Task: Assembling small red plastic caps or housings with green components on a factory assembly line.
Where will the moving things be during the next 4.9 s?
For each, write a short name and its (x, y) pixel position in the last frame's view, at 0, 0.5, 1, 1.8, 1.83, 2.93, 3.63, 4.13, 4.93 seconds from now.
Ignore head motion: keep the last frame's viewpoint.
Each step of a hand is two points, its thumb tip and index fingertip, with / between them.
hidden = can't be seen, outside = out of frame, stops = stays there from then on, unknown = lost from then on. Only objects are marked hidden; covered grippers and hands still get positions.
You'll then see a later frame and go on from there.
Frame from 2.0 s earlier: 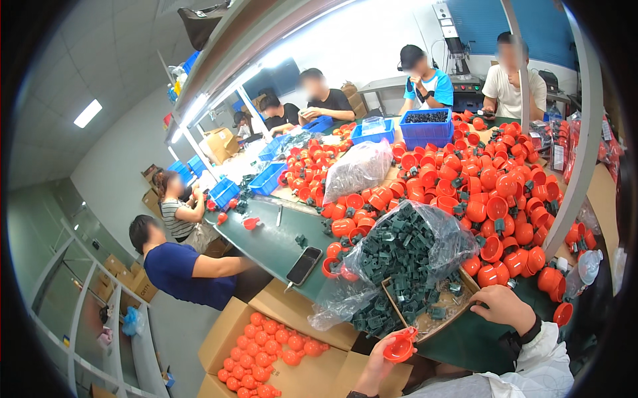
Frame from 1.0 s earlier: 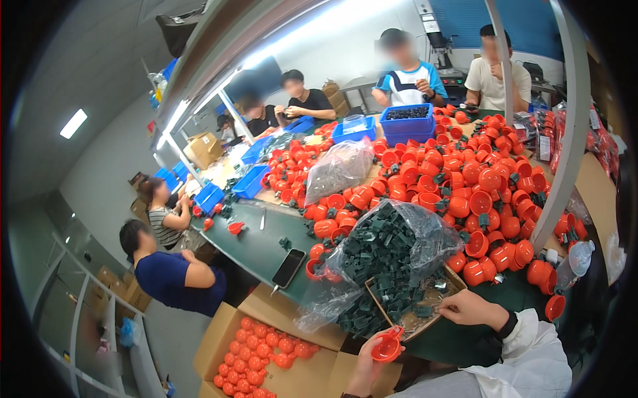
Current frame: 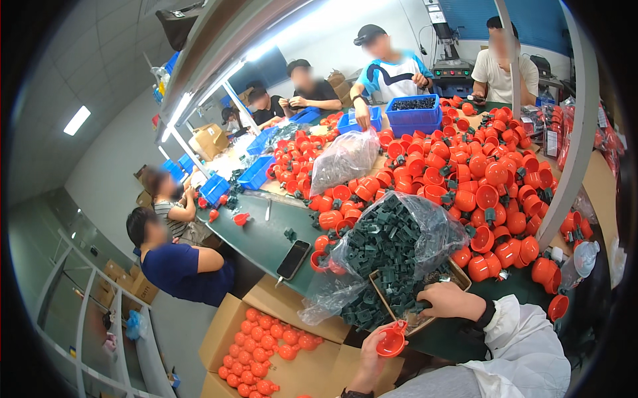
red plastic cup: (390, 342) (392, 330) (393, 328) (401, 329) (401, 330) (404, 327) (396, 332) (391, 322) (468, 193)
dark green plastic clip: hidden (421, 289) (423, 290) (418, 293) (418, 295) (420, 305) (416, 319) (414, 313) (485, 182)
left hand: (383, 332)/(395, 323) (383, 324)/(395, 310) (382, 318)/(396, 308) (387, 319)/(406, 308) (387, 318)/(407, 309) (387, 316)/(407, 311) (378, 317)/(402, 318) (408, 321)/(397, 313) (351, 320)/(353, 311)
right hand: (422, 317)/(422, 302) (427, 294)/(416, 286) (429, 287)/(417, 271) (424, 298)/(411, 288) (424, 300)/(410, 290) (422, 313)/(412, 304) (415, 332)/(404, 319) (415, 327)/(406, 314) (493, 210)/(491, 196)

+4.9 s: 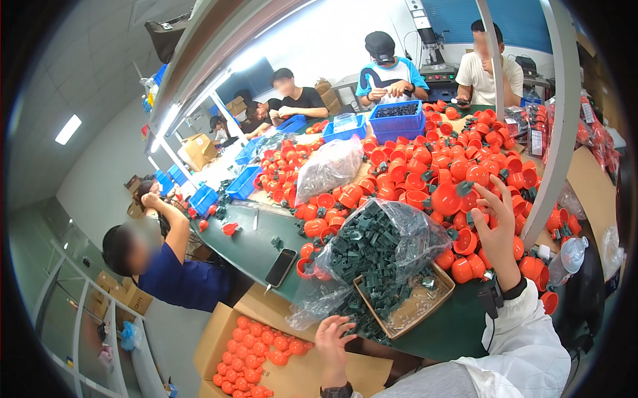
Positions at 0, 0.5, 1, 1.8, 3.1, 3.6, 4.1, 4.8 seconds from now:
left hand: (337, 326)/(339, 317) (354, 330)/(358, 328) (350, 328)/(355, 327) (347, 329)/(350, 329) (244, 282)/(245, 283) (247, 284)/(247, 284) (267, 336)/(270, 337) (298, 364)/(276, 363)
right hand: (472, 215)/(470, 201) (414, 317)/(412, 313) (416, 308)/(416, 306) (414, 304)/(418, 300) (457, 156)/(465, 170) (456, 160)/(463, 172) (412, 318)/(412, 311) (412, 317)/(410, 314)

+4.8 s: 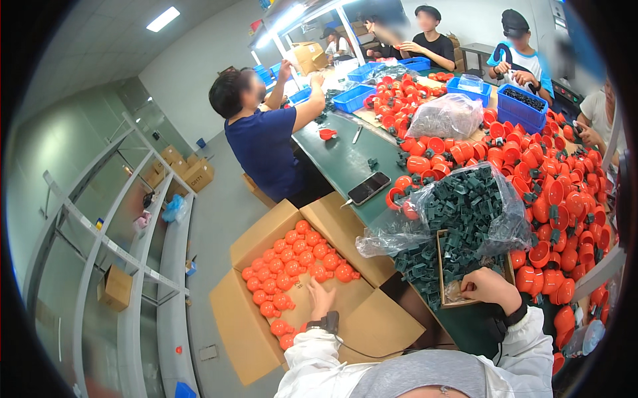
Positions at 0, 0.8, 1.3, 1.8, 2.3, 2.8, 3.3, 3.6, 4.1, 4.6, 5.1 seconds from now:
red plastic cup: (318, 272) (312, 268) (441, 300) (446, 307) (447, 306) (444, 308) (437, 311) (439, 312) (438, 312) (446, 314) (449, 307)
left hand: (333, 289)/(313, 278) (299, 265)/(305, 260) (441, 280)/(450, 279) (450, 287)/(452, 277) (451, 289)/(454, 278) (450, 289)/(454, 281) (450, 290)/(452, 289) (452, 292)/(454, 289) (454, 294)/(456, 290) (467, 287)/(469, 281) (464, 273)/(466, 285)
right hand: (465, 295)/(465, 291) (474, 282)/(473, 278) (468, 288)/(463, 283) (462, 286)/(461, 284) (462, 285)/(462, 282) (461, 285)/(463, 278) (490, 277)/(490, 276) (488, 275)/(489, 273) (485, 273)/(487, 269) (477, 267)/(471, 264) (472, 271)/(470, 275)

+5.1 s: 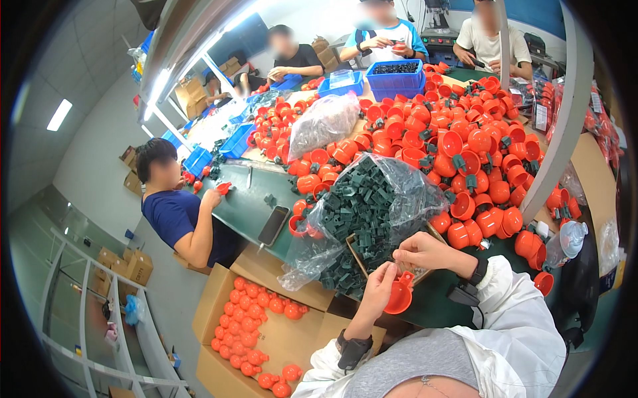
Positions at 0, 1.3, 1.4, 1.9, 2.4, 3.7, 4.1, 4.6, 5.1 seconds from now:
red plastic cup: (397, 297) (392, 287) (395, 285) (395, 281) (392, 287) (387, 289) stops
dark green plastic clip: hidden hidden hidden (417, 243) (411, 260) (408, 277) stops
left hand: (391, 264)/(399, 272) (383, 271)/(392, 264) (384, 271)/(393, 262) (380, 267)/(394, 260) (372, 272)/(398, 268) (371, 276)/(390, 275) (374, 273)/(394, 273) (373, 273)/(397, 275) (369, 273)/(391, 271)
right hand: (397, 259)/(398, 262) (417, 254)/(414, 245) (427, 251)/(425, 243) (423, 244)/(414, 236) (416, 271)/(403, 255) (407, 291)/(390, 275) (408, 288)/(393, 276) stops

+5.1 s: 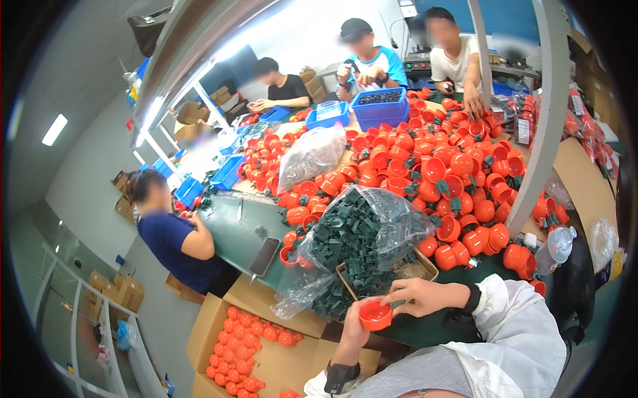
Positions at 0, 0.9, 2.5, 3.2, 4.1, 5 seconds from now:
red plastic cup: (376, 314) (386, 304) hidden hidden hidden hidden
red plastic cup: (287, 338) (287, 338) (293, 336) (302, 332) (387, 313) (391, 314)
left hand: (359, 299)/(381, 296) (390, 306)/(384, 284) (306, 337)/(286, 330) (280, 327)/(292, 319) (372, 300)/(381, 294) (378, 303)/(384, 296)
right hand: (397, 315)/(384, 304) (409, 301)/(397, 294) (446, 251)/(446, 245) (403, 287)/(407, 283) (391, 295)/(387, 290) (389, 293)/(388, 286)

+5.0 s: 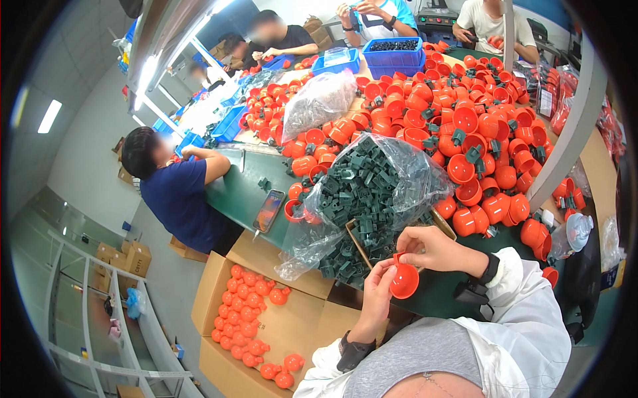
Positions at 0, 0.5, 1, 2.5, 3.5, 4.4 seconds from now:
red plastic cup: (403, 280) (390, 296) (382, 301) (398, 288) (403, 290) (405, 288)
left hand: (390, 267)/(396, 260) (387, 276)/(390, 275) (377, 279)/(382, 278) (390, 259)/(402, 266) (395, 263)/(404, 268) (393, 259)/(408, 265)
right hand: (404, 258)/(403, 250) (394, 278)/(394, 270) (392, 247)/(392, 242) (403, 258)/(402, 255) stops

